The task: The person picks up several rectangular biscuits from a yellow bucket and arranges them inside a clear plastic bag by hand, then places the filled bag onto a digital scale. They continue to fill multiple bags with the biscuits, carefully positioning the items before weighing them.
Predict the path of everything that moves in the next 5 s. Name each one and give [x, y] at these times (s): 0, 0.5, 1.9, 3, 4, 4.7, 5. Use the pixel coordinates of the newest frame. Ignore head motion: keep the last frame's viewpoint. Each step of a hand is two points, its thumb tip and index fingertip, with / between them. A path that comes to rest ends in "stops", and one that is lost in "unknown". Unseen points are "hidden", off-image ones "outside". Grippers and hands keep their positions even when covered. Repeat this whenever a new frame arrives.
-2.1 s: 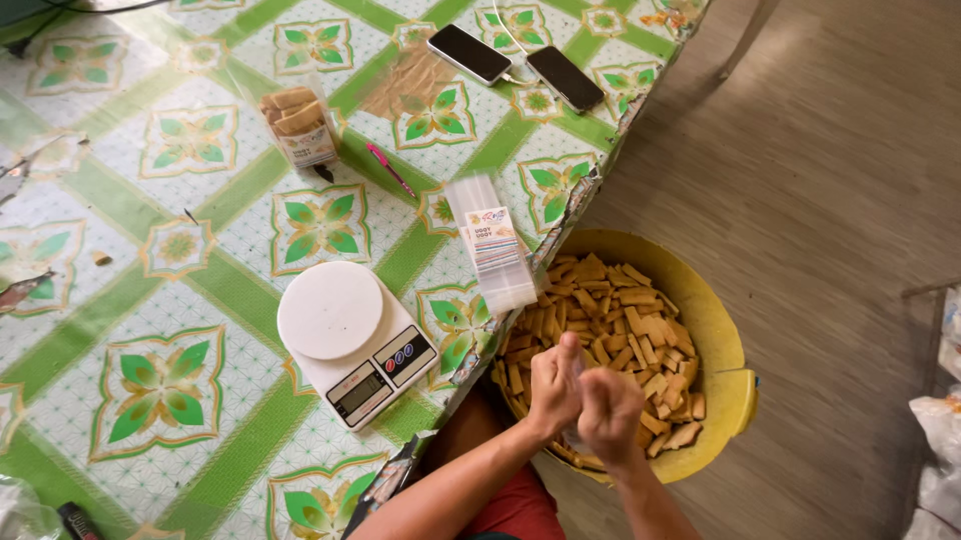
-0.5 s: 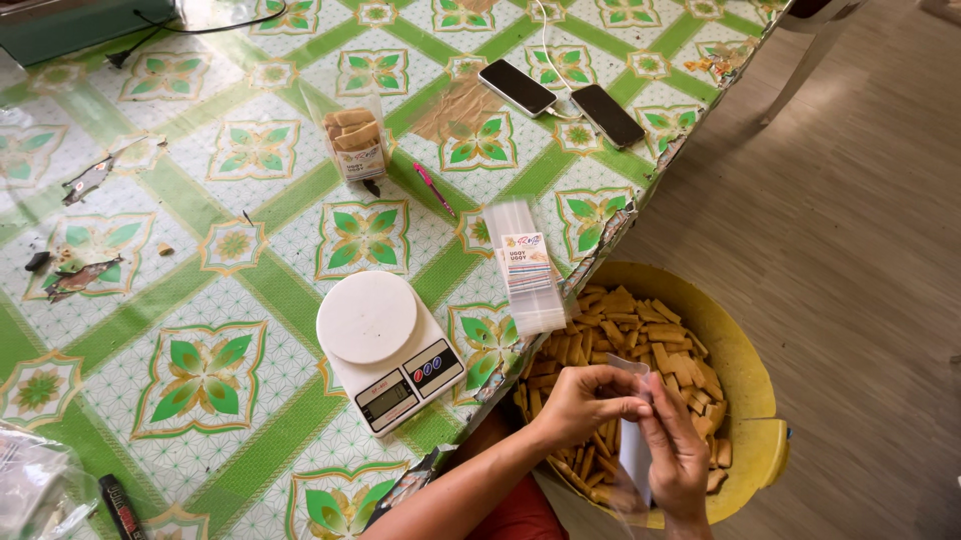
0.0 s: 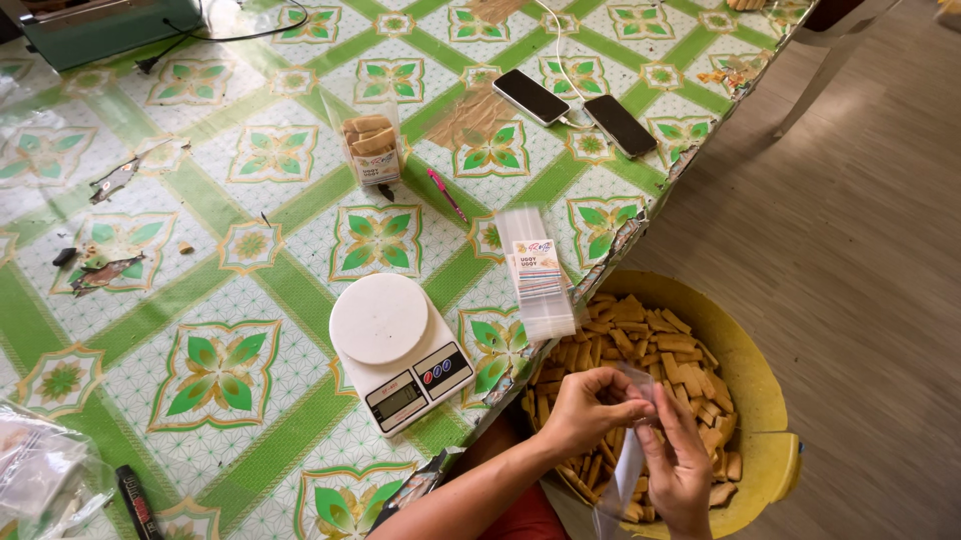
clear plastic bag: [626, 453] [641, 441] [652, 405] [609, 446] [615, 467] [601, 480] [629, 463]
left hand: [643, 404]/[638, 399] [660, 423]/[651, 401] [668, 447]/[699, 420] [598, 381]/[608, 329] [610, 495]/[652, 413] [639, 470]/[641, 439] [621, 441]/[629, 391]
right hand: [645, 429]/[657, 389] [661, 418]/[684, 377] [647, 401]/[665, 379] [601, 459]/[611, 411] [586, 469]/[600, 447] [545, 420]/[549, 397] [547, 428]/[548, 405]

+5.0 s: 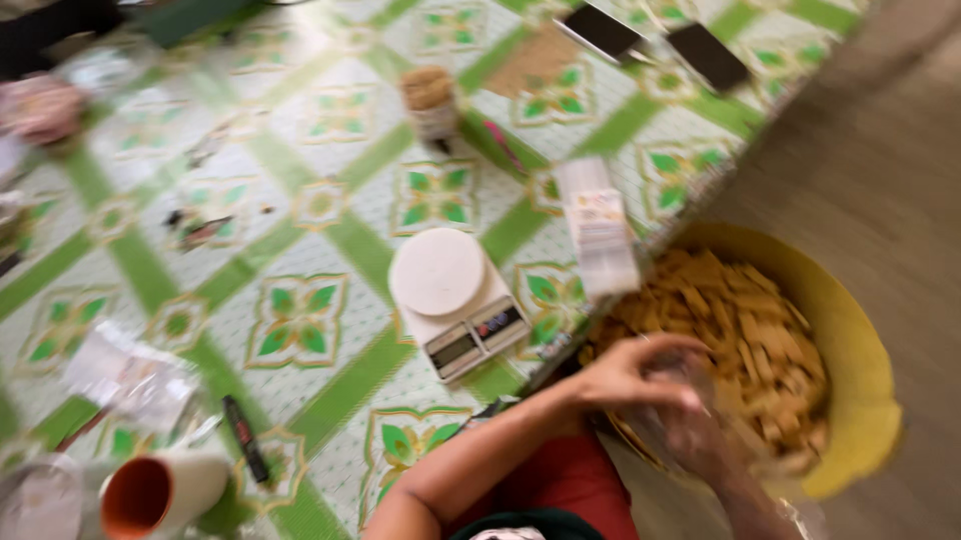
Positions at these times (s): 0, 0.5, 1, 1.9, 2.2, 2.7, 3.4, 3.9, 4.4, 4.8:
clear plastic bag: [703, 424] [679, 413] [586, 346] [594, 376] [593, 371] [578, 368] [646, 349] [721, 381] [739, 390] [751, 389]
small stack of biscuits: hidden hidden hidden [696, 332] [697, 331] [695, 339] [735, 354] [724, 378] [689, 376] [689, 362]
left hand: [690, 402]/[703, 347] [624, 376]/[645, 335] [512, 316]/[532, 278] [530, 338]/[543, 304] [529, 338]/[540, 305] [514, 333]/[526, 300] [573, 314]/[583, 283] [654, 334]/[669, 297] [666, 351]/[686, 308] [672, 353]/[690, 305]
right hand: [611, 388]/[612, 363] [656, 389]/[627, 346] [674, 323]/[678, 320] [707, 340]/[704, 336] [694, 349]/[695, 333] [699, 353]/[712, 333] [740, 349]/[750, 338] [732, 419]/[726, 363] [715, 432]/[709, 369] [710, 413]/[732, 373]

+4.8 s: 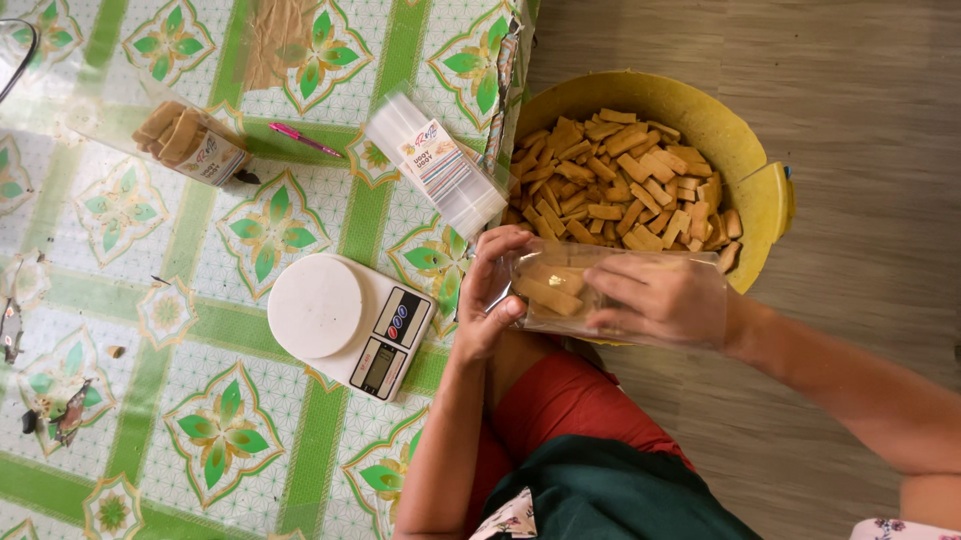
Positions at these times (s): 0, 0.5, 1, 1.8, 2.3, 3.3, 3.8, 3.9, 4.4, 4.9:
clear plastic bag: [608, 294] [609, 290] [605, 283] [509, 237] [528, 239] [602, 287] [598, 297] [598, 296] [550, 256] [509, 236]
small stack of biscuits: [553, 289] [556, 282] [548, 277] [474, 261] [489, 260] [547, 278] [541, 284] [541, 284] [503, 260] [466, 262]
rectangular biscuit: hidden hidden hidden hidden hidden [581, 320] [553, 315] [547, 314] [501, 285] [468, 286]
left hand: [519, 306]/[523, 237] [517, 303]/[521, 232] [507, 295]/[513, 227] [404, 273]/[400, 218] [423, 267]/[424, 214] [500, 283]/[513, 226] [506, 297]/[517, 233] [504, 298]/[516, 235] [438, 277]/[451, 216] [395, 279]/[401, 226]
right hand: [592, 328]/[594, 278] [606, 296]/[585, 264] [609, 303]/[576, 264] [597, 261]/[589, 246] [534, 252]/[532, 233] [623, 331]/[600, 312] [581, 335]/[572, 316] [580, 328]/[583, 315] [680, 268]/[661, 265] [610, 286]/[612, 267]

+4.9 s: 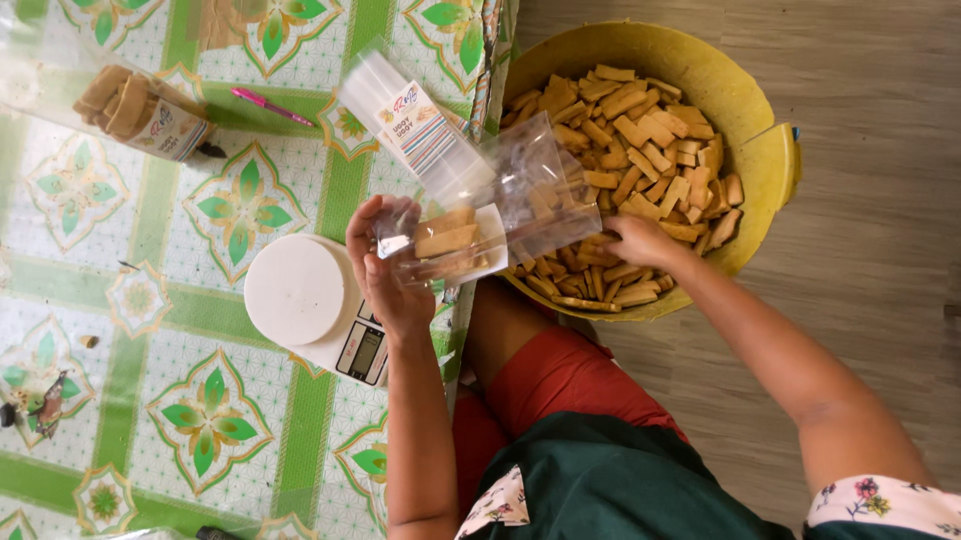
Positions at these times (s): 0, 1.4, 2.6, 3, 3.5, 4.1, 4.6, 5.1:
clear plastic bag: [493, 210] [583, 296] [513, 217] [525, 231] [611, 300] [610, 286] [610, 281] [572, 244]
small stack of biscuits: [447, 240] [524, 277] [464, 246] [475, 253] [519, 299] [523, 292] [531, 288] [521, 251]
rectangular biscuit: hidden [546, 330] [466, 281] [471, 289] [522, 346] [527, 338] [536, 332] [519, 291]
rectangular biscuit: hidden hidden hidden [689, 205] [574, 241] [555, 229] [538, 240] [525, 219]
left hand: [370, 263]/[374, 202] [469, 290]/[497, 221] [387, 271]/[388, 196] [394, 279]/[400, 200] [484, 401]/[469, 272] [495, 379]/[479, 259] [501, 339]/[493, 244] [473, 263]/[467, 196]
right hand: [600, 253]/[602, 232] [584, 350]/[568, 334] [574, 235]/[562, 212] [722, 220]/[727, 207] [652, 276]/[621, 251] [642, 257]/[594, 237] [613, 268]/[578, 240] [611, 225]/[585, 224]

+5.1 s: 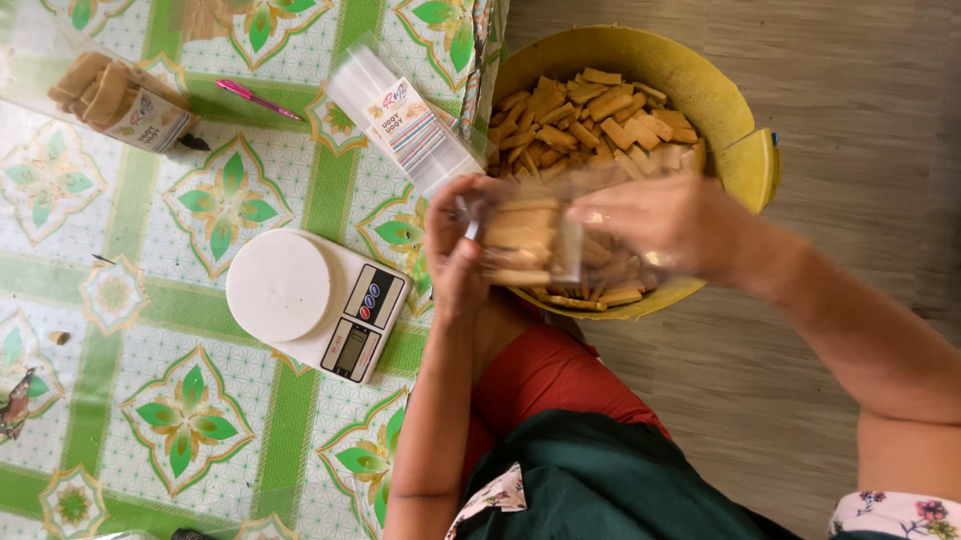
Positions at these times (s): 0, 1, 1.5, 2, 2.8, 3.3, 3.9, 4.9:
clear plastic bag: [571, 233] [581, 269] [608, 278] [496, 243] [582, 257] [608, 281] [600, 299] [577, 265]
rectangular biscuit: [517, 278] [509, 301] [536, 312] [456, 294] [520, 287] [541, 306] [531, 318] [515, 296]
rectangular biscuit: hidden hidden hidden hidden [617, 274] [582, 285] [555, 301] hidden
left hand: [473, 247]/[467, 181] [477, 266]/[493, 204] [520, 284]/[533, 221] [387, 272]/[396, 220] [474, 243]/[490, 194] [511, 270]/[534, 216] [507, 289]/[525, 240] [474, 257]/[492, 213]
right hand: [610, 214]/[584, 213] [610, 282]/[577, 251] [604, 279]/[553, 253] [621, 144]/[620, 133] [662, 284]/[655, 261] [622, 311]/[606, 289] [570, 337]/[539, 307] [645, 292]/[626, 271]

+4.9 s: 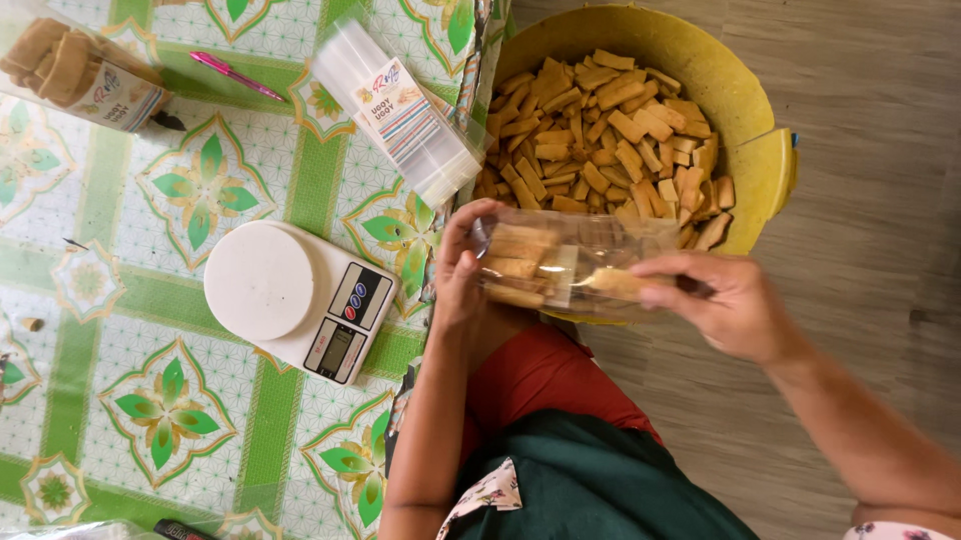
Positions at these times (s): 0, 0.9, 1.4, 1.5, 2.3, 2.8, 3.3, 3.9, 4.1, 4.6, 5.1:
clear plastic bag: [578, 266] [595, 309] [533, 268] [548, 271] [627, 297] [638, 294] [532, 201] [511, 225] [520, 230] [523, 270] [561, 325]
rectangular biscuit: [512, 297] [523, 330] [476, 308] [487, 303] [535, 333] [550, 331] hidden hidden hidden hidden hidden
rectangular biscuit: [617, 282] [542, 313] hidden hidden hidden hidden hidden hidden hidden hidden hidden
left hand: [470, 258]/[489, 208] [485, 305]/[516, 242] [394, 276]/[429, 215] [408, 262]/[447, 208] [491, 346]/[511, 240] [519, 335]/[529, 226] [408, 229]/[424, 175] [389, 250]/[411, 205] [402, 252]/[423, 208] [406, 268]/[435, 220] [451, 285]/[492, 253]
right hand: [647, 296]/[629, 274] [581, 360]/[547, 332] [608, 158]/[607, 151] [615, 168]/[612, 158] [625, 277]/[610, 249] [611, 258]/[599, 234] [631, 233]/[630, 231] [620, 227]/[627, 207] [602, 226]/[615, 231] [613, 217]/[616, 216] [612, 205]/[609, 189]

